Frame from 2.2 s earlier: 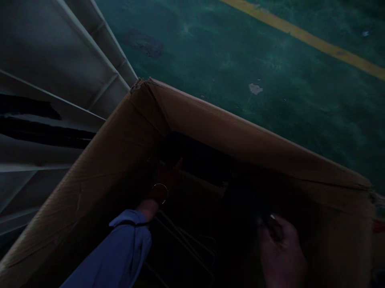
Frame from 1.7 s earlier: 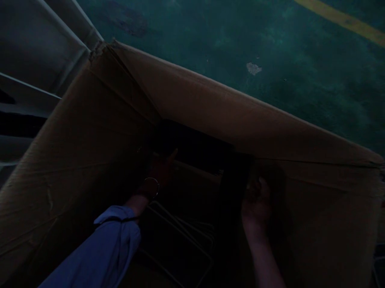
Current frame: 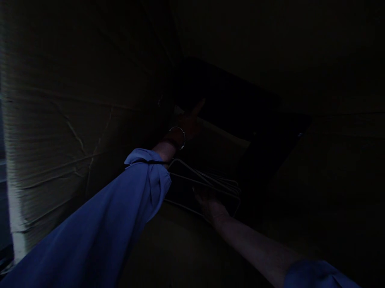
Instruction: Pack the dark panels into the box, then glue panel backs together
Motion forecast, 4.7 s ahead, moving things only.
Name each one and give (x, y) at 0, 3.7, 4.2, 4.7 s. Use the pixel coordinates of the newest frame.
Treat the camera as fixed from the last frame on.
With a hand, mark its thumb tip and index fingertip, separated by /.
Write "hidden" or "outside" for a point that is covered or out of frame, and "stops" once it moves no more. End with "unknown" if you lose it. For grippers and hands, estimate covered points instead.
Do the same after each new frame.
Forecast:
bunch of dark panels with gray edges: (199, 192) (200, 131) (204, 129) (204, 133)
right hand: (204, 202)/(190, 190) (220, 116)/(215, 121) (228, 115)/(222, 112) (230, 135)/(229, 133)

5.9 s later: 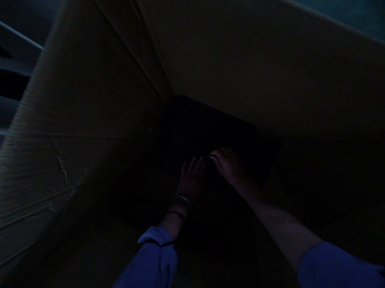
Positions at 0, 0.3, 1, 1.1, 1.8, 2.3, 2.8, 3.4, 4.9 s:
bunch of dark panels with gray edges: (194, 154) (193, 154) (193, 158) (192, 158) (194, 160) (193, 159) (194, 160) (197, 170) outside
left hand: (202, 175)/(204, 162) (199, 173)/(201, 159) (198, 177)/(200, 164) (198, 178)/(200, 164) (198, 180)/(200, 166) (197, 179)/(199, 166) (197, 180)/(199, 166) (197, 176)/(199, 175) outside
right hand: (212, 157)/(212, 157) (210, 158)/(210, 156) (213, 161)/(211, 160) (213, 162)/(212, 162) (212, 163)/(208, 163) (211, 163)/(206, 162) (208, 162)/(207, 165) (216, 200)/(211, 203) outside

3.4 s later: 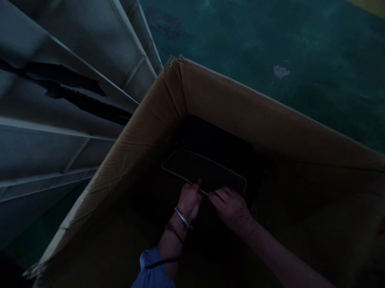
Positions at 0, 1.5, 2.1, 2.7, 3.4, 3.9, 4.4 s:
bunch of dark panels with gray edges: (203, 174) (191, 259) (193, 257) (196, 256) (194, 252) (197, 189) (199, 172)
left hand: (203, 178)/(204, 178) (198, 264)/(197, 264) (196, 260)/(186, 263) (198, 252)/(188, 255) (196, 244)/(190, 248) (185, 195)/(190, 192) (186, 196)/(187, 189)
right hand: (215, 196)/(212, 199) (213, 277)/(214, 282) (211, 251)/(207, 251) (203, 238)/(207, 245) (200, 228)/(204, 233) (205, 200)/(204, 199) (215, 156)/(212, 162)

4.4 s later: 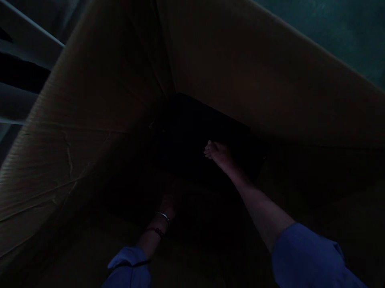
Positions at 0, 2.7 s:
left hand: (179, 191)/(179, 183) (196, 261)/(198, 267)
right hand: (210, 144)/(208, 151) (231, 202)/(225, 196)

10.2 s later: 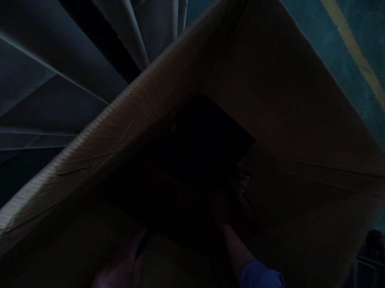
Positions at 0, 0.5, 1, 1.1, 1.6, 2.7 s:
bunch of dark panels with gray edges: (150, 232) (158, 270) hidden hidden hidden hidden
right hand: (210, 191)/(210, 192) (215, 209)/(211, 202) outside unknown

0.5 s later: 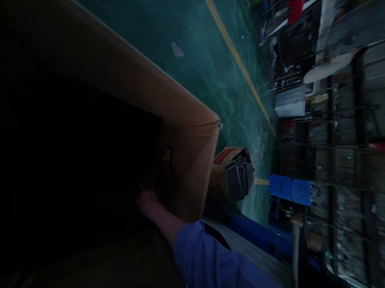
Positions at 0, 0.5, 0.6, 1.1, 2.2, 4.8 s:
right hand: (137, 193)/(134, 189) (163, 280)/outside outside unknown

